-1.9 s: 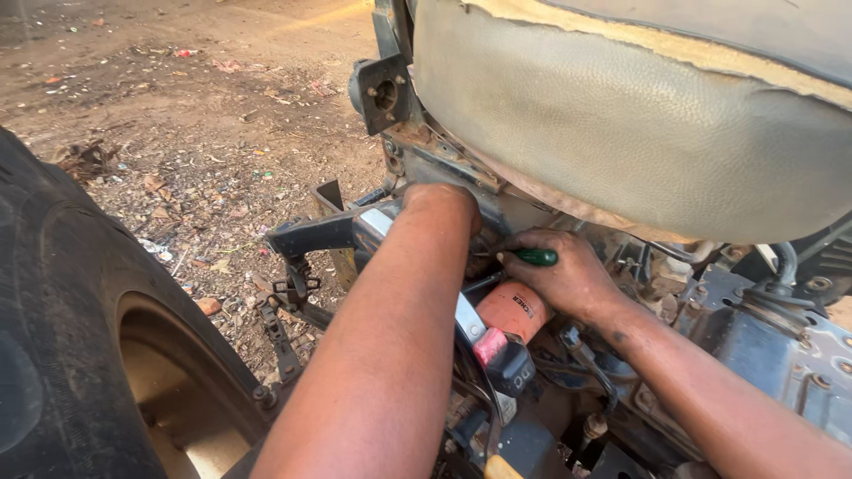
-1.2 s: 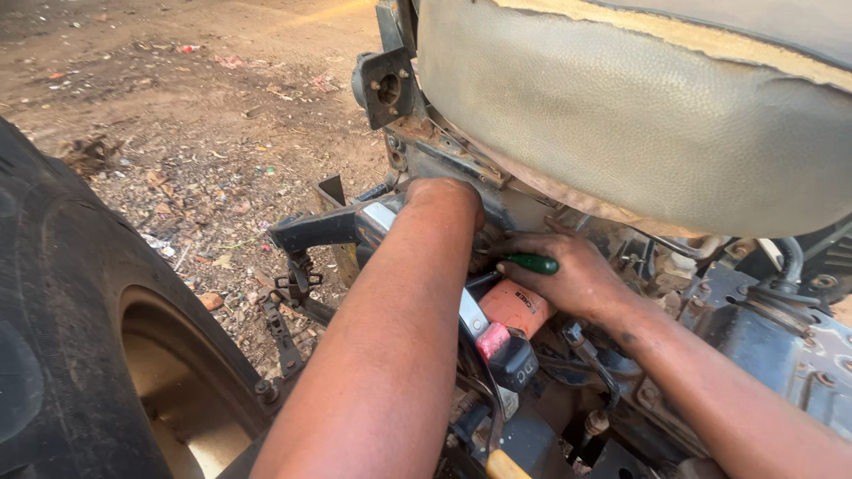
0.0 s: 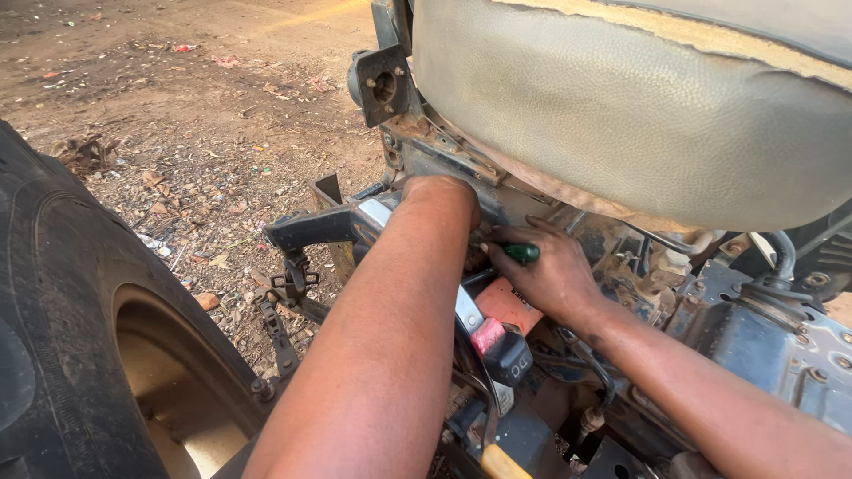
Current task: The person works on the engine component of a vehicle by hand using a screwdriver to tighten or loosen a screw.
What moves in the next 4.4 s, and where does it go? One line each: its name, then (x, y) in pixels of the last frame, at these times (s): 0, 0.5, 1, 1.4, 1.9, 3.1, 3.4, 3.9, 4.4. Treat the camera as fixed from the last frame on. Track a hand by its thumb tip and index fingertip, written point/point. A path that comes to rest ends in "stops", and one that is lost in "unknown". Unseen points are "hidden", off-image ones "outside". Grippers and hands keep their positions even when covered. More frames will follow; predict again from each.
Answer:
green-handled screwdriver: (516, 250) (520, 253) (519, 261) (516, 260) (530, 242) (521, 244) (521, 203) (521, 215) (508, 226)
left hand: (461, 223)/(458, 216) (459, 226)/(457, 217) (465, 225)/(462, 216) (462, 227)/(461, 214) (463, 222)/(459, 215) (463, 219)/(458, 214) (460, 226)/(456, 214) (473, 212)/(462, 192) (470, 220)/(458, 197)
right hand: (490, 255)/(492, 241) (494, 255)/(496, 245) (493, 269)/(494, 245) (492, 266)/(497, 250) (504, 247)/(513, 245) (486, 243)/(492, 246) (492, 204)/(494, 207) (488, 202)/(496, 199) (485, 215)/(489, 220)

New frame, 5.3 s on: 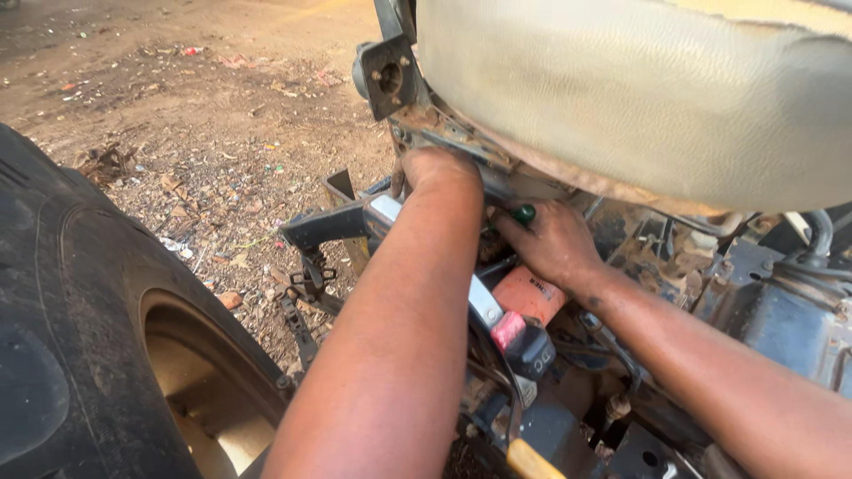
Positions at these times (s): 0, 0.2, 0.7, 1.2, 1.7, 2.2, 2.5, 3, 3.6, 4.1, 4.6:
green-handled screwdriver: (522, 214) (526, 209) (515, 219) (515, 224) (494, 240) (494, 237) (499, 234) (526, 214) (527, 214) (528, 215) (539, 216)
left hand: (461, 191)/(449, 165) (450, 167)/(442, 157) (463, 186)/(452, 165) (461, 193)/(455, 175) (463, 191)/(456, 170) (461, 189)/(451, 172) (461, 187)/(451, 168) (463, 191)/(456, 171) (470, 192)/(458, 171) (472, 201)/(465, 185) (487, 197)/(477, 178)
right hand: (493, 218)/(502, 213) (502, 207)/(511, 218) (491, 223)/(497, 215) (494, 240)/(489, 220) (469, 253)/(473, 229) (474, 251)/(473, 224) (469, 248)/(471, 224) (501, 223)/(507, 221) (498, 223)/(503, 223) (502, 226)/(506, 221) (510, 221)/(515, 222)

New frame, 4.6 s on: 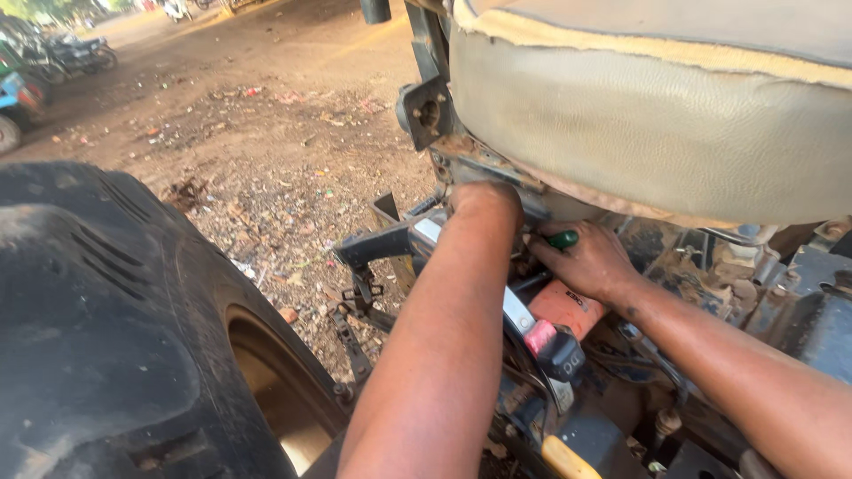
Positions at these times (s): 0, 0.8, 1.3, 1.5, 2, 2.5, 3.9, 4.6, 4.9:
green-handled screwdriver: (559, 241) (532, 236) (523, 231) (527, 249) (564, 246) (547, 255) (542, 257) (532, 260) (542, 244)
left hand: (509, 223)/(500, 204) (485, 212)/(476, 191) (478, 207)/(470, 188) (481, 225)/(471, 207) (480, 243)/(463, 231) (481, 244)/(467, 225) (477, 248)/(465, 227) (481, 241)/(470, 222) (478, 240)/(468, 224)
right hand: (531, 246)/(537, 246) (507, 242)/(512, 240) (498, 233)/(502, 234) (500, 248)/(507, 248) (531, 240)/(534, 245) (518, 253)/(524, 244) (513, 257)/(524, 261) (505, 263)/(511, 267) (514, 244)/(521, 253)

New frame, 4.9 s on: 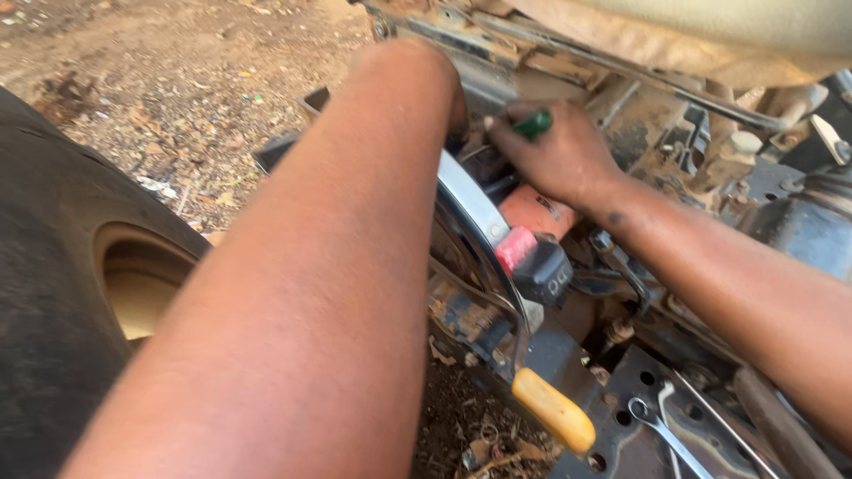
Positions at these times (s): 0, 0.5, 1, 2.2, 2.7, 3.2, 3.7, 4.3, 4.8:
right hand: (493, 127)/(501, 141) (496, 128)/(501, 140) (495, 133)/(498, 134) (506, 125)/(512, 141) (502, 132)/(508, 142) (504, 141)/(515, 145) (509, 145)/(520, 152) (501, 142)/(515, 152) (489, 142)/(492, 136)

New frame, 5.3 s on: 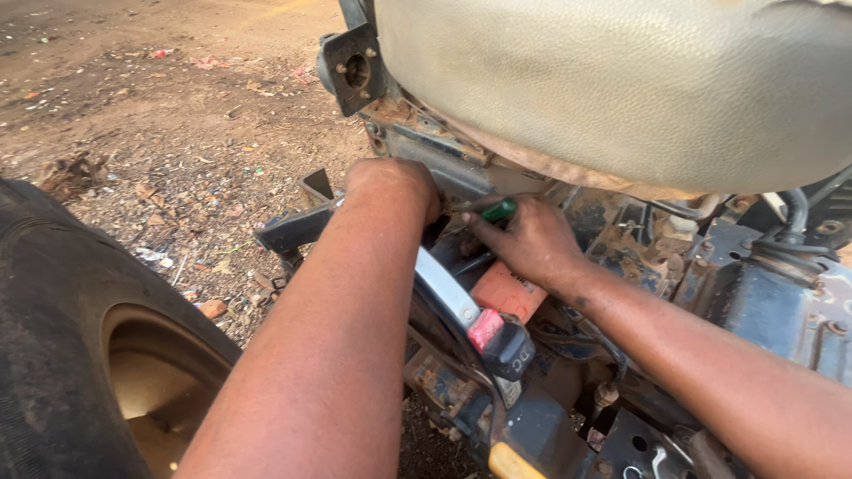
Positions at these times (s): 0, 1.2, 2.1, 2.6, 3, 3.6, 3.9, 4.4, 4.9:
green-handled screwdriver: (495, 213) (498, 211) (501, 207) (501, 207) (500, 210) (494, 215) (497, 207) (500, 212) (519, 195)
right hand: (468, 224)/(471, 218) (471, 222)/(473, 217) (473, 217)/(476, 216) (473, 221)/(473, 217) (474, 223)/(478, 223) (471, 225)/(480, 218) (477, 220)/(488, 230) (476, 224)/(488, 224) (490, 205)/(501, 219)

